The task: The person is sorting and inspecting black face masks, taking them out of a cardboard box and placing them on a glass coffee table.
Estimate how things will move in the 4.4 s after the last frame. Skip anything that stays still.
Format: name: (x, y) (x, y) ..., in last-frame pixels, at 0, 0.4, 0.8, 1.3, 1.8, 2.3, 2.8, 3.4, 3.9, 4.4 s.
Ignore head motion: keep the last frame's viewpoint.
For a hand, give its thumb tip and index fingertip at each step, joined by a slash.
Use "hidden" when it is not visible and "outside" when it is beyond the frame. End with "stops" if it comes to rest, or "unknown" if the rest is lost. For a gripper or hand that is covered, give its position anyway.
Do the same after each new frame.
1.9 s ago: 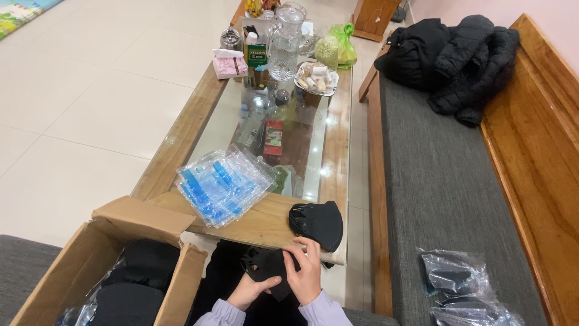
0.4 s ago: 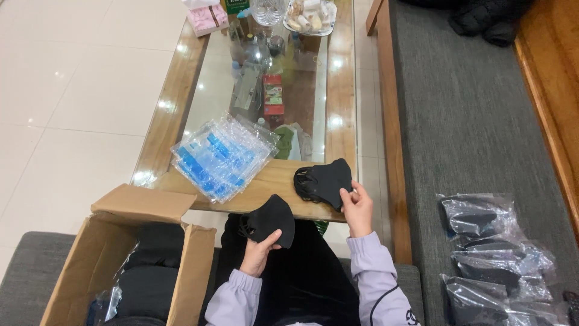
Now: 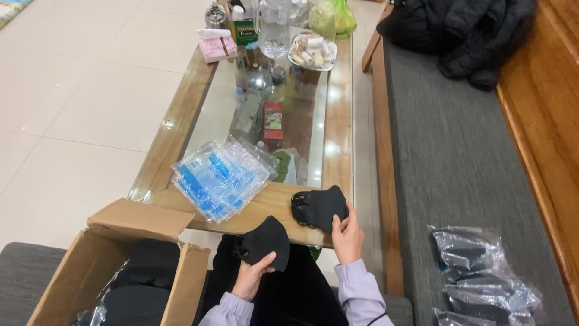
small bunch of black face masks: (266, 244) (266, 244) (268, 245) (274, 249) (275, 259) (267, 246) stops
black face mask: hidden hidden hidden hidden hidden hidden (271, 249) (327, 205) stops
left hand: (274, 255)/(268, 239) (274, 254)/(268, 240) (275, 256)/(269, 242) (279, 258)/(275, 245) (284, 263)/(283, 252) (274, 254)/(272, 245) (275, 257)/(272, 243) (273, 256)/(267, 240) stops
right hand: (337, 218)/(347, 203) (337, 217)/(341, 205) (326, 225)/(331, 211) (289, 248)/(291, 224) (289, 240)/(283, 239) (283, 250)/(284, 239) (292, 245)/(289, 240) (341, 216)/(345, 211) (339, 222)/(347, 207) (338, 221)/(341, 210)

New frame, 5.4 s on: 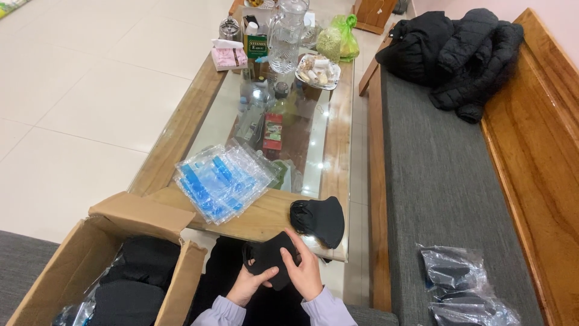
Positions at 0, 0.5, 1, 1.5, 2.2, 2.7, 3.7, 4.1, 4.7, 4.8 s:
small bunch of black face masks: (271, 258) (267, 263) (258, 246) (260, 250) (261, 247) (260, 248) (266, 257) (274, 264) (279, 271) (278, 274)
left hand: (277, 269)/(277, 257) (278, 270)/(276, 260) (268, 261)/(265, 250) (269, 261)/(265, 246) (268, 260)/(262, 245) (268, 259)/(262, 245) (272, 268)/(270, 258) (281, 274)/(281, 268) (284, 279)/(284, 271) (284, 280)/(283, 271)
right hand: (283, 249)/(285, 229) (283, 248)/(282, 245) (277, 258)/(275, 253) (316, 234)/(316, 232) (336, 232)/(345, 222) (325, 226)/(335, 209) (306, 239)/(310, 220) (288, 257)/(290, 241) (294, 252)/(292, 242) (295, 252)/(292, 250)

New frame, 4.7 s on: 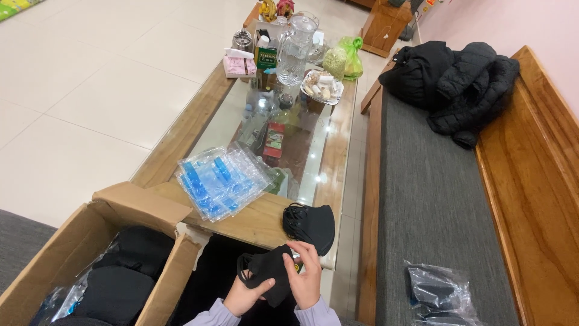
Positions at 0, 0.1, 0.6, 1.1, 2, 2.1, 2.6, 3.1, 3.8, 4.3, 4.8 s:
small bunch of black face masks: (270, 272) (269, 274) (262, 264) (262, 251) (252, 255) (252, 254) (259, 254) (270, 262) (264, 260) (257, 254) (253, 255)
black face mask: hidden hidden hidden (268, 263) (313, 225) (313, 225) hidden hidden hidden hidden hidden
left hand: (274, 280)/(275, 273) (274, 281)/(274, 273) (268, 273)/(267, 272) (273, 268)/(267, 257) (259, 265)/(254, 256) (259, 265)/(254, 255) (266, 266)/(263, 256) (276, 273)/(274, 265) (271, 271)/(269, 265) (269, 272)/(268, 264) (259, 269)/(255, 261)
right hand: (286, 254)/(285, 243) (288, 253)/(285, 250) (277, 261)/(280, 256) (289, 258)/(286, 252) (324, 234)/(334, 221) (323, 234)/(333, 221) (317, 235)/(322, 222) (284, 254)/(286, 237) (281, 259)/(282, 253) (276, 264)/(274, 256) (313, 241)/(317, 237)

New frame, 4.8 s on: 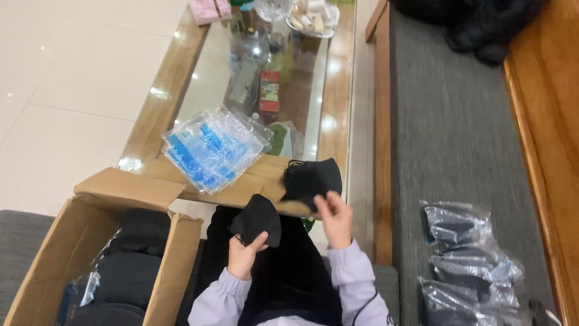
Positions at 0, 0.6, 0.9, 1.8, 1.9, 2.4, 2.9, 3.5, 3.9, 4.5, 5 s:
small bunch of black face masks: (258, 220) (258, 220) (260, 220) (275, 227) (276, 228) (270, 228) (259, 221) (265, 220) (257, 221) (260, 222) (262, 222)
black face mask: hidden hidden hidden hidden hidden hidden hidden (269, 221) (318, 179) stops
left hand: (266, 233)/(261, 225) (266, 232)/(262, 225) (268, 232)/(264, 224) (281, 237)/(280, 231) (283, 238)/(283, 233) (278, 237)/(279, 232) (268, 232)/(269, 226) (274, 236)/(271, 228) (264, 232)/(261, 223) (266, 233)/(263, 224) (267, 233)/(266, 224)
right hand: (318, 199)/(322, 194) (331, 194)/(344, 181) (318, 194)/(327, 175) (287, 216)/(291, 197) (287, 218)/(288, 203) (286, 220)/(281, 212) (275, 232)/(274, 226) (292, 214)/(289, 209) (327, 188)/(335, 181) (330, 188)/(340, 177) (329, 190)/(335, 178)

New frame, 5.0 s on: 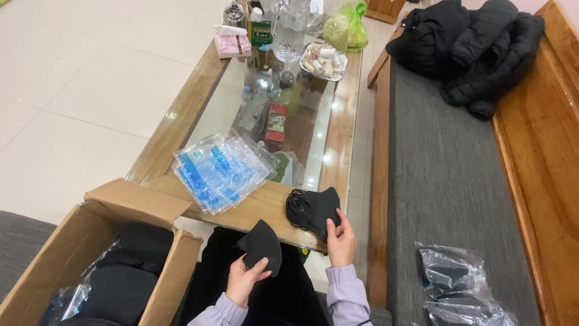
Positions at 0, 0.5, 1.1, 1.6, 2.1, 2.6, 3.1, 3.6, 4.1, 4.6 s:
small bunch of black face masks: (261, 247) (263, 248) (264, 247) (276, 259) (257, 249) (321, 209) hidden hidden hidden hidden
thick stack of black face masks: (312, 211) (312, 211) (312, 211) (312, 211) (312, 211) (312, 211) (312, 211) (313, 212) (310, 223) (310, 226)
left hand: (266, 259)/(265, 251) (267, 260)/(266, 252) (267, 257)/(269, 252) (279, 267)/(280, 262) (266, 256)/(268, 255) (268, 261)/(270, 255) (269, 262)/(272, 257) (272, 260)/(274, 255) (294, 228)/(295, 195) (291, 228)/(304, 202)
right hand: (330, 221)/(337, 210) (330, 221)/(337, 210) (334, 224)/(341, 211) (287, 244)/(287, 234) (274, 257)/(271, 252) (330, 220)/(339, 209) (332, 220)/(346, 208) (325, 220)/(335, 212) (312, 228)/(322, 216) (307, 234)/(314, 217)

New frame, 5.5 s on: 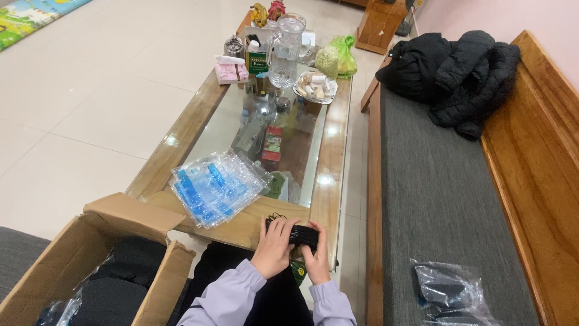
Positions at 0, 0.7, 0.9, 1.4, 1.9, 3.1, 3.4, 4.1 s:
thick stack of black face masks: (298, 235) (298, 235) (300, 237) (298, 236) (284, 247) (298, 229) stops
left hand: (288, 246)/(298, 222) (287, 247)/(300, 222) (284, 246)/(303, 223) (296, 246)/(270, 213) (275, 234)/(287, 234) (222, 198)/(220, 202) (232, 198)/(220, 202) (226, 194)/(218, 200)
right hand: (304, 246)/(310, 223) (308, 244)/(309, 231) (309, 246)/(311, 231) (306, 247)/(309, 241) (290, 256)/(298, 237) (300, 233)/(306, 222) stops

